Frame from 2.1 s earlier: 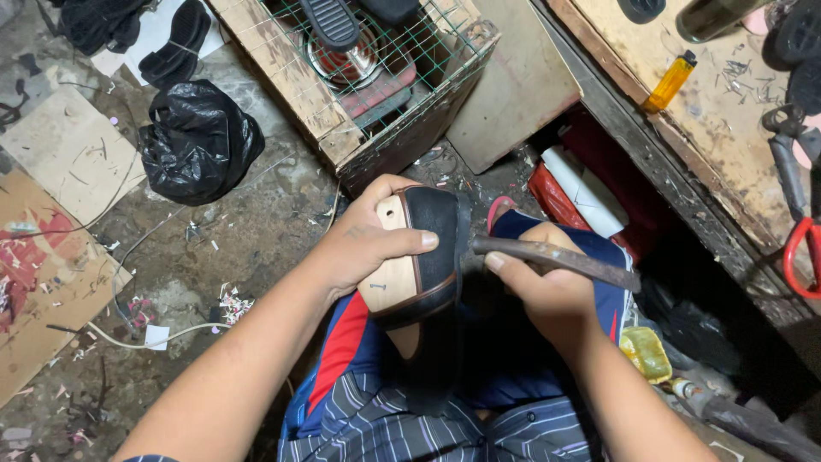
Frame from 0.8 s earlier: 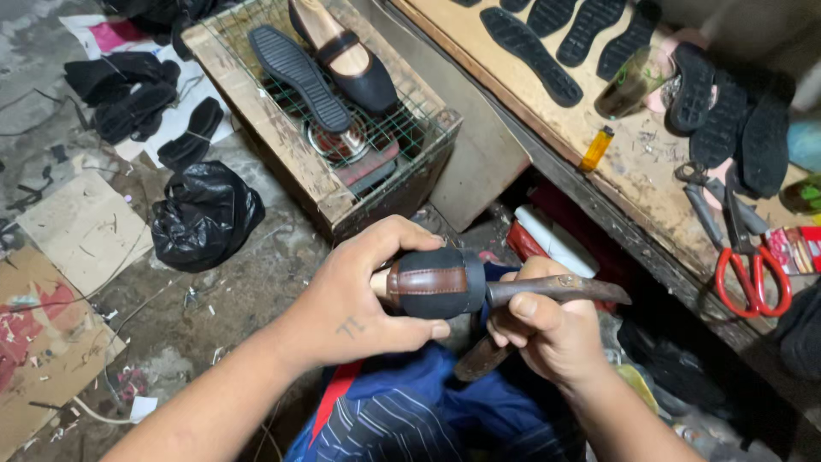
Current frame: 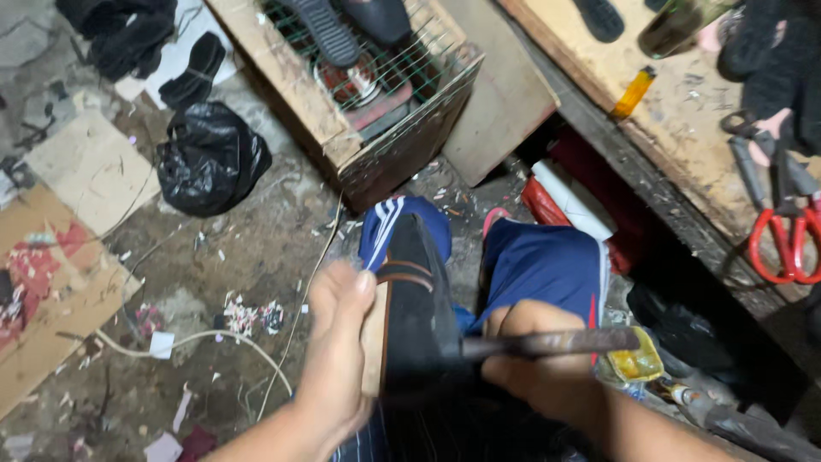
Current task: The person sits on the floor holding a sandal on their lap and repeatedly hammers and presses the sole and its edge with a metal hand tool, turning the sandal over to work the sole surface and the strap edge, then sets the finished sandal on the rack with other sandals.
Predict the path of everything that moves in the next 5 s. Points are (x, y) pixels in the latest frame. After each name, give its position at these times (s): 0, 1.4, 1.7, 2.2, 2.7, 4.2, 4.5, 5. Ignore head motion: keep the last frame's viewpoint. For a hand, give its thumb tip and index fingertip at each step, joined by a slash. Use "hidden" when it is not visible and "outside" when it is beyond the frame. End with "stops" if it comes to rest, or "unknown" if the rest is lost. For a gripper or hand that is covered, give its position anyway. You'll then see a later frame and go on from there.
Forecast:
black shoe with brown strap on a wooden last: (413, 314) (419, 219) (414, 219) (421, 204) (405, 270) (401, 302) (405, 299) (408, 306)
cobbler's hammer with wooden handle: (545, 344) (498, 259) (488, 263) (494, 284) (513, 282) (479, 281) (491, 245) (490, 241)
left hand: (366, 268)/(371, 264) (413, 250)/(380, 208) (409, 246)/(387, 189) (418, 255)/(383, 203) (385, 170)/(404, 174) (383, 189)/(425, 211) (385, 185)/(432, 211) (403, 192)/(432, 207)
right hand: (487, 369)/(521, 360) (467, 261)/(476, 270) (451, 258)/(462, 268) (441, 306)/(441, 262) (478, 289)/(482, 290) (424, 291)/(444, 292) (447, 254)/(460, 255) (437, 256)/(459, 256)

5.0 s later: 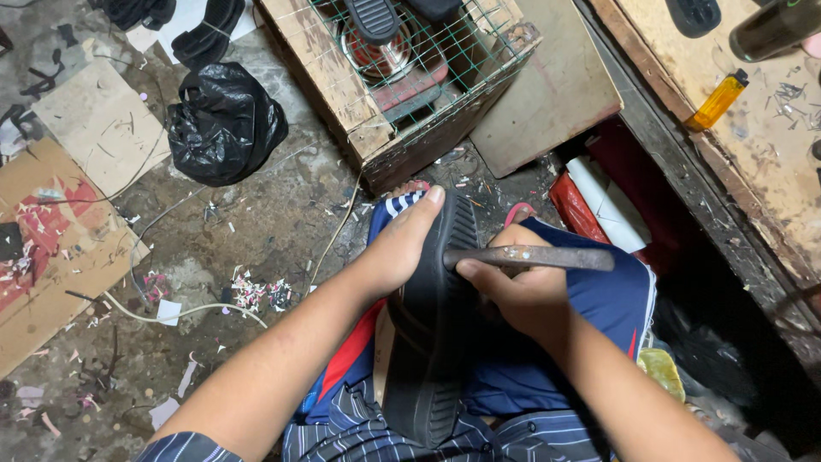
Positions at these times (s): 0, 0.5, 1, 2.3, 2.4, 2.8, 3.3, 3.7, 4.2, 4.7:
black shoe with brown strap on a wooden last: (426, 314) (425, 312) (422, 321) (420, 314) (416, 317) (413, 318) (448, 310) (470, 327) (475, 322) (484, 301)
cobbler's hammer with wooden handle: (526, 258) (524, 291) (530, 247) (532, 274) (529, 289) (514, 352) (605, 323) (609, 326) (616, 383) (589, 361)
left hand: (433, 191)/(461, 207) (423, 174)/(455, 206) (435, 185)/(460, 220) (430, 188)/(456, 209) (428, 190)/(452, 213) (412, 190)/(436, 214) (496, 385)/(485, 214) (494, 422)/(511, 274) (492, 389)/(498, 286) (503, 361)/(490, 253)
right hand: (465, 268)/(489, 269) (460, 295)/(487, 296) (464, 251)/(493, 253) (465, 278)/(481, 282) (462, 289)/(476, 290) (449, 364)/(468, 366) (542, 316)/(563, 325) (541, 331)/(568, 335) (511, 355)/(569, 365) (513, 333)/(545, 347)

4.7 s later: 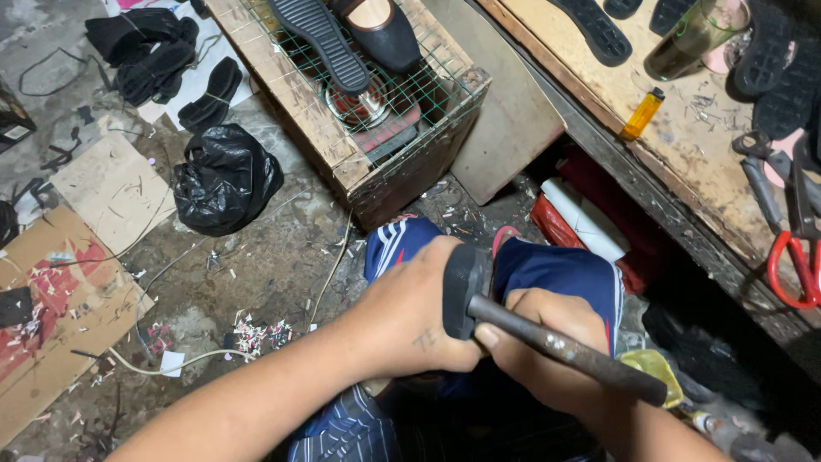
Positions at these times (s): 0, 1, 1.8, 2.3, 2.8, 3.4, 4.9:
black shoe with brown strap on a wooden last: (459, 302) (421, 322) (405, 270) (418, 264) (422, 265) (428, 265) (427, 258)
cobbler's hammer with wooden handle: (559, 346) (524, 434) (510, 395) (494, 372) (495, 357) (514, 337) (524, 315)
left hand: (480, 353)/(462, 261) (401, 301)/(378, 251) (424, 274)/(394, 256) (396, 284)/(405, 255) (399, 283)/(414, 250) (411, 288)/(410, 240) (421, 281)/(407, 237)
right hand: (490, 330)/(519, 339) (447, 444)/(488, 423) (446, 386)/(477, 392) (436, 369)/(460, 371) (439, 355)/(463, 361) (452, 338)/(482, 343) (470, 309)/(483, 300)

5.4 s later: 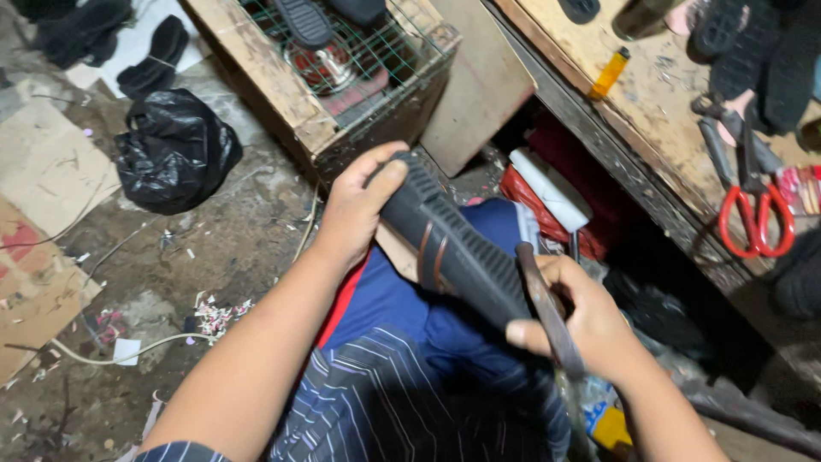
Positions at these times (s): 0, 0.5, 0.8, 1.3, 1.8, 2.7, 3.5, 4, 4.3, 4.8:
black shoe with brown strap on a wooden last: (452, 246) (458, 247) (456, 247) (454, 253) (454, 251) (452, 263) (476, 238) stops
cobbler's hammer with wooden handle: (549, 314) (593, 294) (582, 269) (541, 217) (538, 204) (488, 186) (494, 264) (520, 264) (507, 282) (593, 298)
left hand: (396, 165)/(404, 146) (426, 172)/(416, 169) (426, 170)/(415, 165) (428, 176)/(413, 167) (431, 176)/(412, 170) (419, 198)/(411, 203) (422, 230)/(415, 207) (412, 226)/(407, 211) stops
right hand: (514, 333)/(534, 291) (547, 304)/(559, 299) (529, 286)/(538, 281) (493, 239)/(501, 236) (484, 230)/(490, 224) (455, 245)/(465, 235) (496, 305)/(507, 284) (522, 331)/(532, 304) (512, 327)/(531, 313) (540, 349)/(551, 321)

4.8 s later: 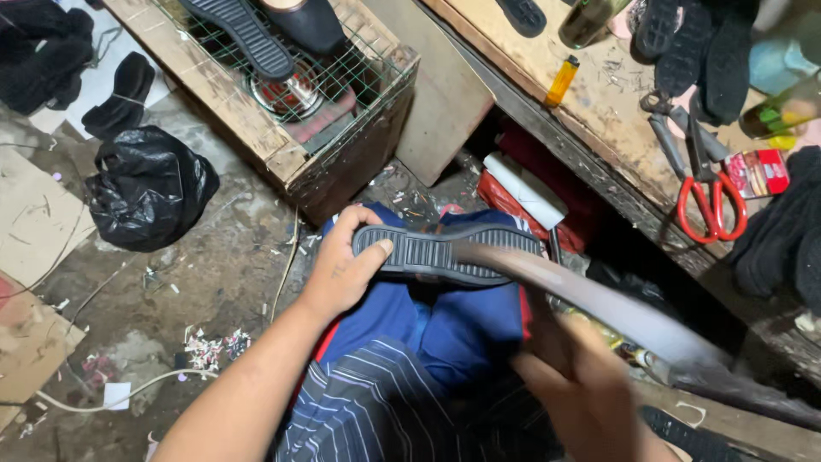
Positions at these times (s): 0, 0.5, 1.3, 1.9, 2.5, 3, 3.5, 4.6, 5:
cobbler's hammer with wooden handle: (564, 295) (466, 283) (682, 357) (508, 291) (579, 259) outside (535, 305) (524, 302) (514, 280)
left hand: (386, 245)/(378, 229) (387, 243)/(380, 226) (413, 270)/(422, 239) (436, 278)/(442, 218) (452, 258)/(474, 216) (446, 272)/(496, 226) (449, 257)/(498, 218) (448, 263)/(473, 216) (440, 274)/(464, 211)
right hand: (519, 350)/(528, 321) (482, 339)/(504, 325) (534, 353)/(543, 339) (509, 352)/(523, 345) (573, 344)/(575, 345) (633, 348)/(625, 350) (543, 371)/(555, 366) (518, 351)/(539, 336) (514, 339)/(524, 334)

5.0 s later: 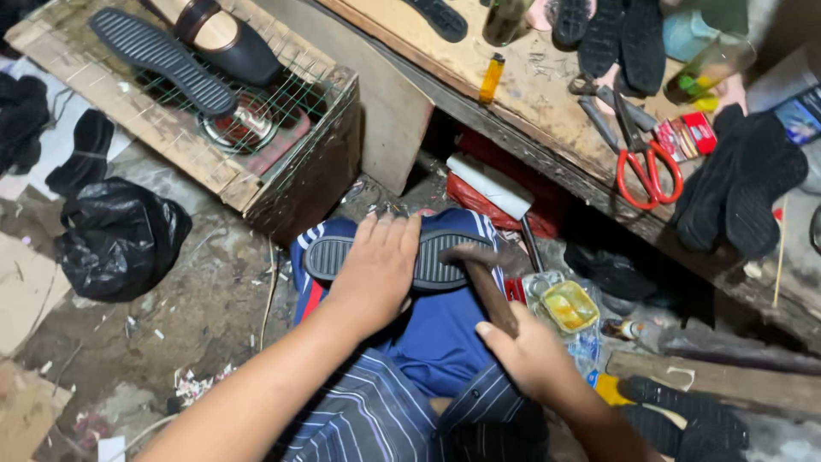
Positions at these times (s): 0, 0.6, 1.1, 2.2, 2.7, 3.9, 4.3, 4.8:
black shoe with brown strap on a wooden last: (400, 259) (388, 275) (365, 312) (372, 309) (373, 306) (348, 299) (337, 320) (320, 295)
cobbler's hammer with wooden handle: (481, 272) (536, 269) (458, 282) (449, 253) (435, 231) (498, 289) (490, 306) (464, 330)
left hand: (404, 277)/(414, 213) (340, 246)/(339, 213) (361, 239)/(361, 247) (345, 233)/(363, 246) (352, 231)/(362, 244) (368, 334)/(347, 258) (362, 366)/(353, 305) (303, 298)/(308, 281)
right hand: (488, 329)/(498, 323) (501, 288)/(501, 287) (431, 301)/(439, 307) (420, 260)/(424, 271) (407, 241)/(414, 263) (441, 325)/(480, 314) (428, 343)/(465, 331) (419, 355)/(433, 342)

